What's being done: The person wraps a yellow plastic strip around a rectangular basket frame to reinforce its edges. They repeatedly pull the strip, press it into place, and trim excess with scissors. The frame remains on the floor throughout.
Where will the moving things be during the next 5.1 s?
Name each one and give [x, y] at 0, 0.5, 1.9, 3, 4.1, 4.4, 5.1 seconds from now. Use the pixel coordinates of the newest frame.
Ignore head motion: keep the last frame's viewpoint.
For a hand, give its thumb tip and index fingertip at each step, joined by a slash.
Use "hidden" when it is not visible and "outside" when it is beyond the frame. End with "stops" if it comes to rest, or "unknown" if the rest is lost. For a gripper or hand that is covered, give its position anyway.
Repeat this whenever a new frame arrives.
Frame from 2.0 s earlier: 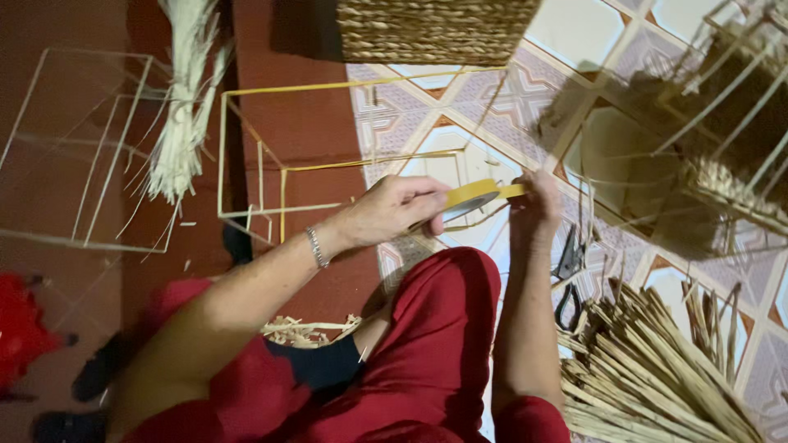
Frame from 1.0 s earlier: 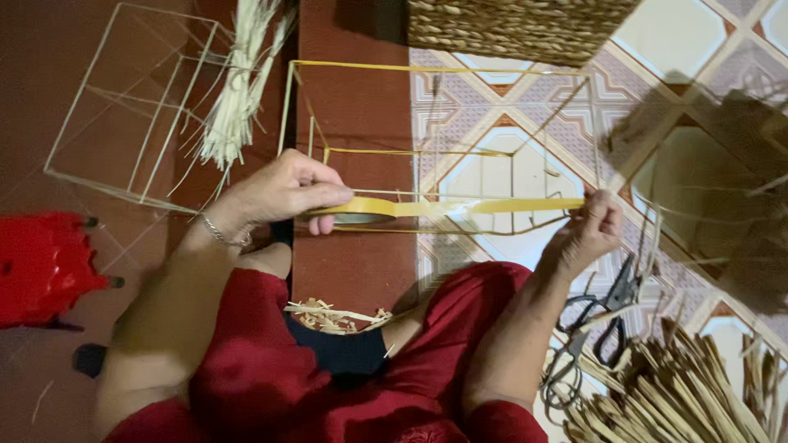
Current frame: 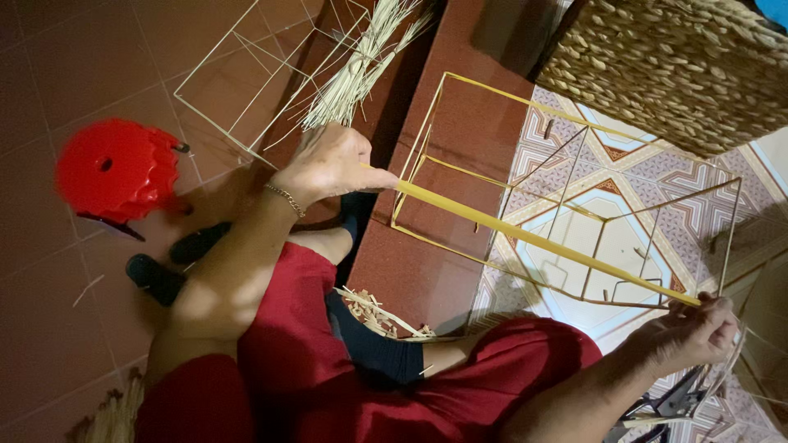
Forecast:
wire basket frame with yellow-taped edges: [560, 197] [560, 199] [593, 201] [611, 183] stops
roll of yellow tape: [369, 193] [356, 175] [395, 216] [423, 215] [413, 211] stops
left hand: [390, 185]/[350, 182] [391, 187]/[361, 177] [450, 246]/[447, 247] [469, 248]/[467, 254] [471, 245]/[467, 246] [470, 247]/[467, 248] [477, 249]/[472, 239]
right hand: [725, 301]/[707, 311] [730, 304]/[711, 312] [720, 257]/[717, 258] [606, 239]/[601, 221] [574, 236]/[568, 232] [578, 237]/[569, 237] [503, 240]/[507, 217]

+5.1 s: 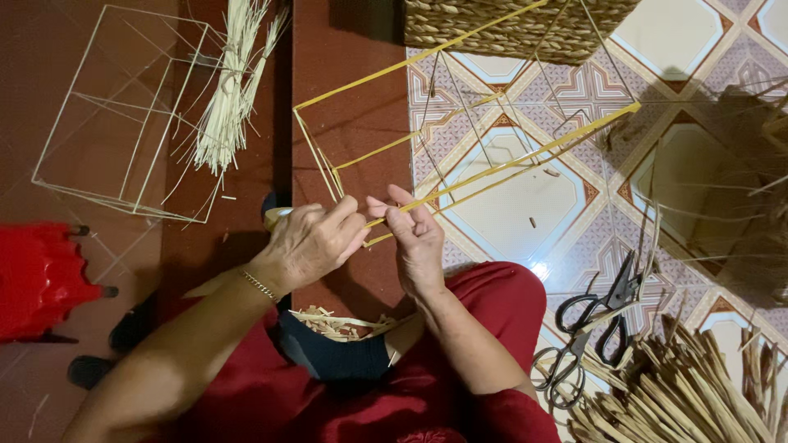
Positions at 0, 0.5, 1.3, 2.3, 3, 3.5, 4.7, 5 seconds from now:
wire basket frame with yellow-taped edges: [459, 121] [464, 121] [467, 135] [464, 129] [465, 122] [463, 122] [437, 125] [434, 126]
roll of yellow tape: [282, 219] [285, 224] hidden [269, 212] [274, 211] [273, 216] [310, 235] [299, 256]
left hand: [364, 230]/[354, 223] [363, 233]/[365, 223] [352, 239]/[344, 232] [355, 230]/[337, 226] [361, 227]/[338, 224] [358, 229]/[341, 227] [317, 257]/[308, 188] [307, 236]/[313, 233]
right hand: [391, 212]/[391, 187] [503, 177]/[489, 170] [605, 150]/[588, 149] [563, 155]/[540, 158] [504, 168]/[496, 158] [505, 163]/[493, 180] [337, 228]/[340, 222] [334, 225]/[344, 226]

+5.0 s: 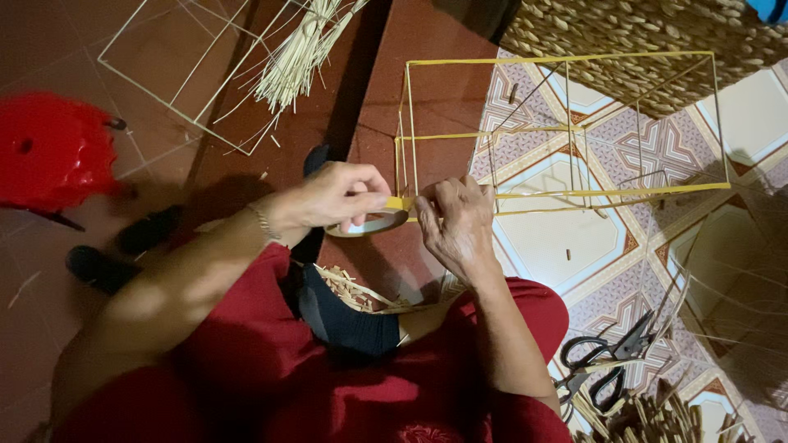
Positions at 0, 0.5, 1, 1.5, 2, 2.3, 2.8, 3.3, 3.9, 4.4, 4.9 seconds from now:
wire basket frame with yellow-taped edges: [560, 133] [560, 135] [540, 81] [585, 110] [612, 122] [601, 109] [609, 129] [630, 129] [631, 126] [633, 130] [596, 123]
roll of yellow tape: [369, 217] [377, 215] [515, 93] [658, 195] [537, 147] [419, 90] [375, 95] [363, 85] [349, 72] hidden hidden
left hand: [385, 199]/[388, 198] [398, 202]/[366, 214] [449, 57]/[472, 105] [675, 146]/[637, 183] [591, 101]/[555, 121] [490, 68]/[442, 72] [456, 97]/[391, 66] [466, 120]/[471, 102] [477, 93]/[459, 99] [486, 131]/[466, 117] [440, 217]/[428, 203]
right hand: [420, 197]/[429, 201] [418, 192]/[428, 190] [678, 30]/[665, 42] [753, 186]/[741, 189] [757, 199]/[744, 215] [757, 190]/[742, 204] [753, 193]/[739, 205] [787, 205]/outside [674, 181]/[705, 205] outside/[777, 201] [727, 188]/[765, 151]

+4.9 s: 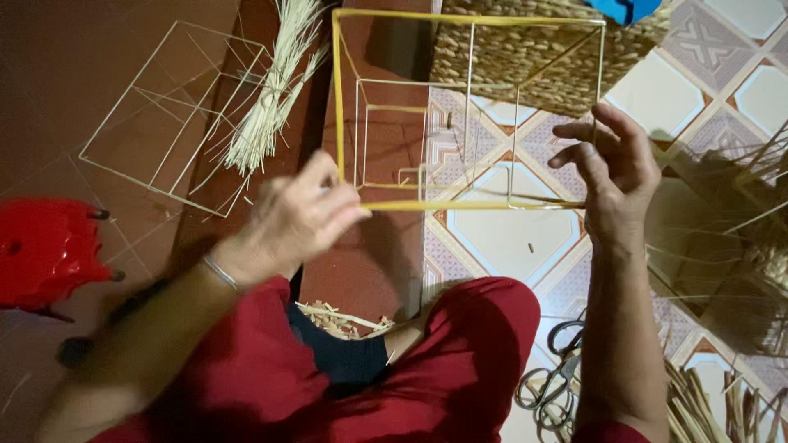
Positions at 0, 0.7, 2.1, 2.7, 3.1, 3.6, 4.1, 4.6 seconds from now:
wire basket frame with yellow-taped edges: [468, 113] [488, 209] [500, 214] [499, 181] [504, 180] [505, 179] [483, 184] [487, 190]
roll of yellow tape: hidden [411, 313] [421, 300] [386, 277] [398, 277] [402, 280] [416, 284] [406, 313]
left hand: [371, 211]/[358, 202] [457, 347]/[446, 345] [440, 318]/[430, 285] [423, 291]/[423, 280] [421, 285]/[424, 265] [421, 280]/[418, 272] [428, 284]/[427, 275] [425, 289]/[424, 287]
right hand: [583, 143]/[598, 110] [535, 316]/[524, 318] [513, 284]/[499, 292] [507, 258]/[497, 270] [511, 253]/[500, 264] [516, 250]/[503, 263] [519, 249]/[504, 256] [533, 255]/[510, 257]

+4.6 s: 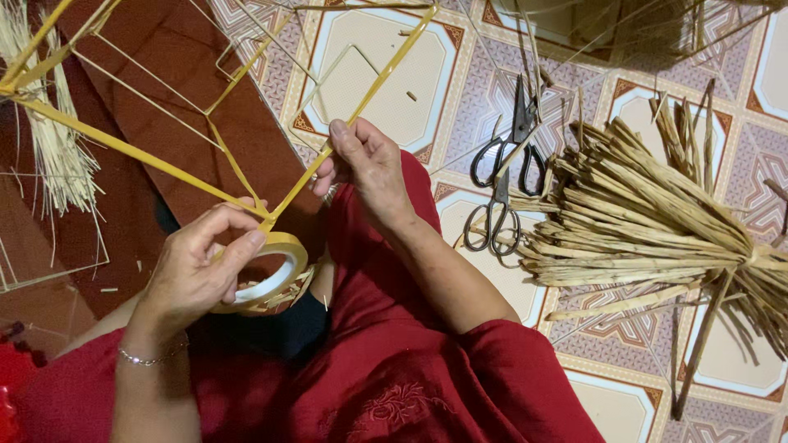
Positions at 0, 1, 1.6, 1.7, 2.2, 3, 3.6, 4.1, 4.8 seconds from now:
wire basket frame with yellow-taped edges: [234, 80] [208, 30] [173, 21] [170, 20] [179, 19] [183, 11] outside outside outside
roll of yellow tape: [256, 273] [243, 249] [229, 252] [229, 250] [232, 247] [224, 227] [243, 214] [144, 188] [125, 205]
black scissors with thin loop handles: [496, 212] [495, 207] [354, 238] [336, 241] [327, 233] [309, 221] [468, 171] [487, 239] [446, 277]
single dried straw strip: [515, 153] [515, 153] [349, 204] [330, 209] [319, 202] [308, 197] [404, 134] [421, 305] [380, 313]
left hand: [259, 237]/[263, 233] [244, 213]/[243, 201] [231, 214]/[229, 207] [232, 215]/[229, 208] [235, 215]/[231, 207] [239, 211]/[235, 206] [243, 191]/[241, 187] [107, 162]/[102, 159] [96, 171]/[96, 175]
right hand: [342, 125]/[328, 142] [496, 210]/[506, 208] [362, 242]/[347, 216] [373, 257]/[332, 220] [350, 257]/[329, 210] [328, 247]/[328, 213] [492, 171]/[465, 153] [481, 250]/[496, 215] [454, 149]/[448, 139]

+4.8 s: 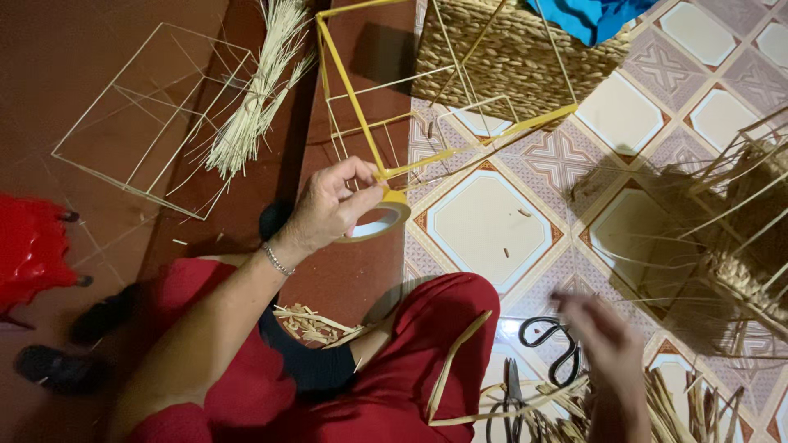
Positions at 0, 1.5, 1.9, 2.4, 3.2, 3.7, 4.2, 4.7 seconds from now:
wire basket frame with yellow-taped edges: [443, 74] [350, 126] stops
roll of yellow tape: [373, 217] [286, 263] [300, 270] [341, 248] [383, 250] [366, 212] [365, 213] [284, 202]
left hand: [379, 192]/[374, 193] [299, 245]/[305, 243] [311, 252]/[313, 250] [342, 247]/[350, 237] [370, 316]/[370, 266] [375, 220]/[382, 205] [371, 224]/[382, 201] [309, 201]/[282, 207]
right hand: [571, 313]/[562, 303] [484, 122]/[487, 97] [459, 137]/[447, 138] [412, 231]/[408, 220] [439, 218]/[436, 218] [462, 152]/[463, 151] [463, 146]/[484, 144] [459, 145]/[479, 148]

